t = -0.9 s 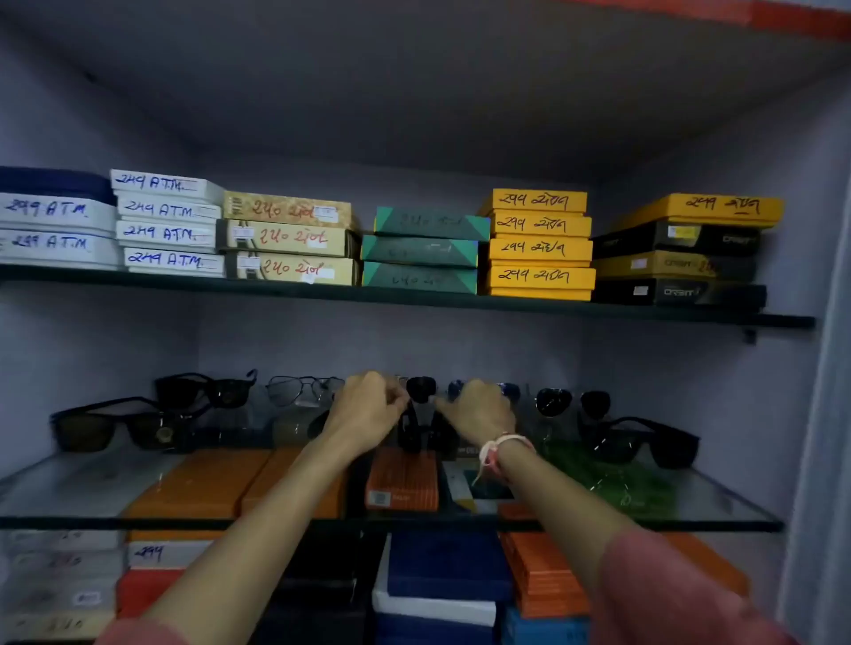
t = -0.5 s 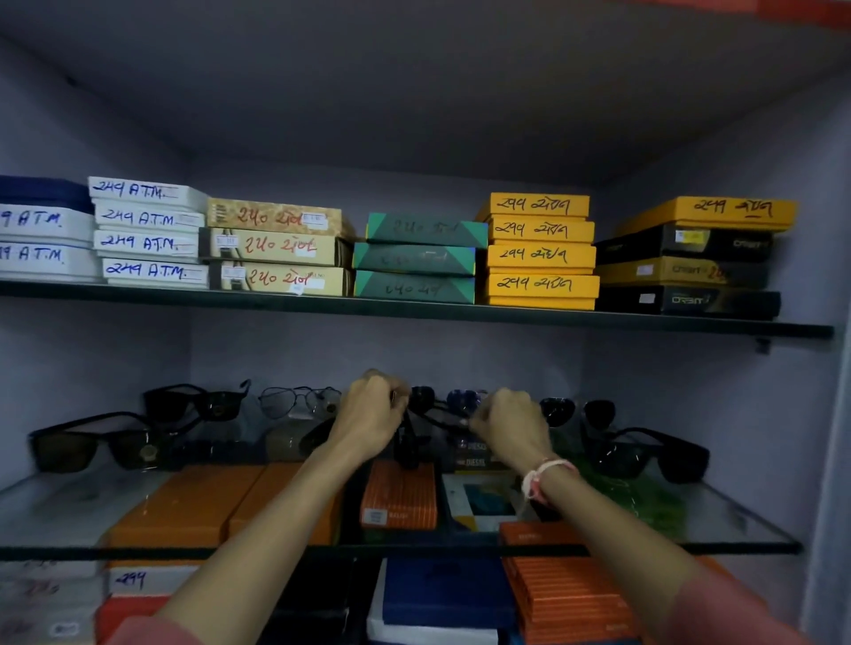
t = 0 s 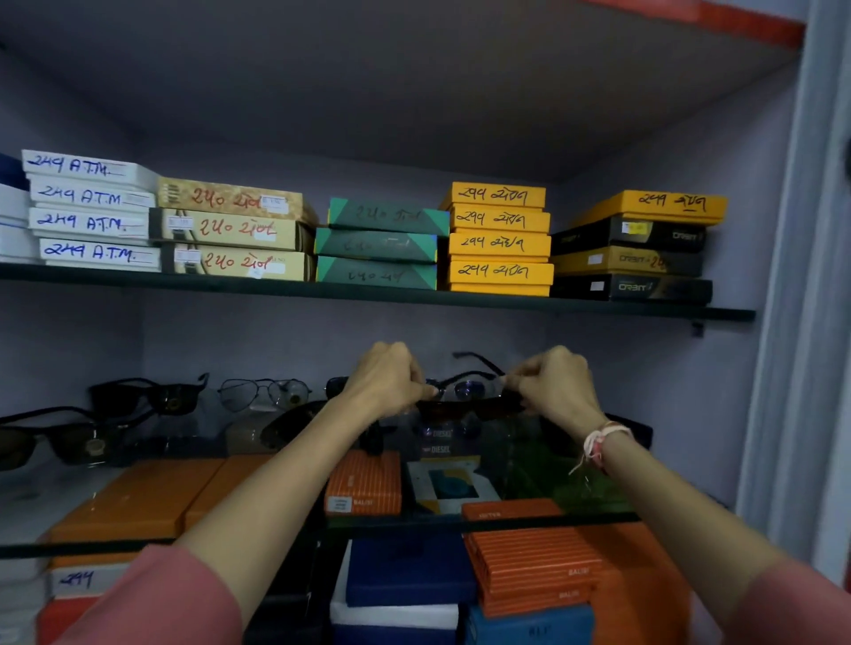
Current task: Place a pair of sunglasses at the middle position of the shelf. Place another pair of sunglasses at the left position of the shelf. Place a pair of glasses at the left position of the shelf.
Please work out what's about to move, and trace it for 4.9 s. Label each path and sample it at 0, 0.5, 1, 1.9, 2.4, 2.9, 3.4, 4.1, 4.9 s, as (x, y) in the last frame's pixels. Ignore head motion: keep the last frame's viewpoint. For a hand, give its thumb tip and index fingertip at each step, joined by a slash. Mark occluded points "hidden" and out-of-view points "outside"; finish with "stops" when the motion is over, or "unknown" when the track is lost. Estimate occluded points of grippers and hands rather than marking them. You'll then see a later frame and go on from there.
black sunglasses: (468, 402) (490, 434) (472, 433) stops
black sunglasses with dark lenses: (374, 435) (373, 431) (373, 428) (308, 408) (350, 389) (385, 408) (380, 433) (362, 433) (362, 433)
dark sunglasses with brown lenses: (293, 426) (293, 426) (293, 426) (293, 426) (293, 426) hidden hidden (272, 395) (250, 403)
left hand: (437, 392)/(416, 398) (445, 410)/(433, 412) (397, 377)/(385, 401) (293, 357)/(290, 359) (329, 378)/(314, 385) (345, 381)/(326, 386) (338, 409)/(319, 422) (259, 390)/(240, 391) (201, 388)/(182, 393)
right hand: (506, 379)/(506, 383) (518, 411)/(540, 411) (475, 388)/(482, 376) (347, 415)/(361, 403) (388, 365)/(390, 378) (432, 385)/(439, 382) (421, 409)/(442, 401) (367, 368)/(369, 370) (272, 378)/(284, 381)

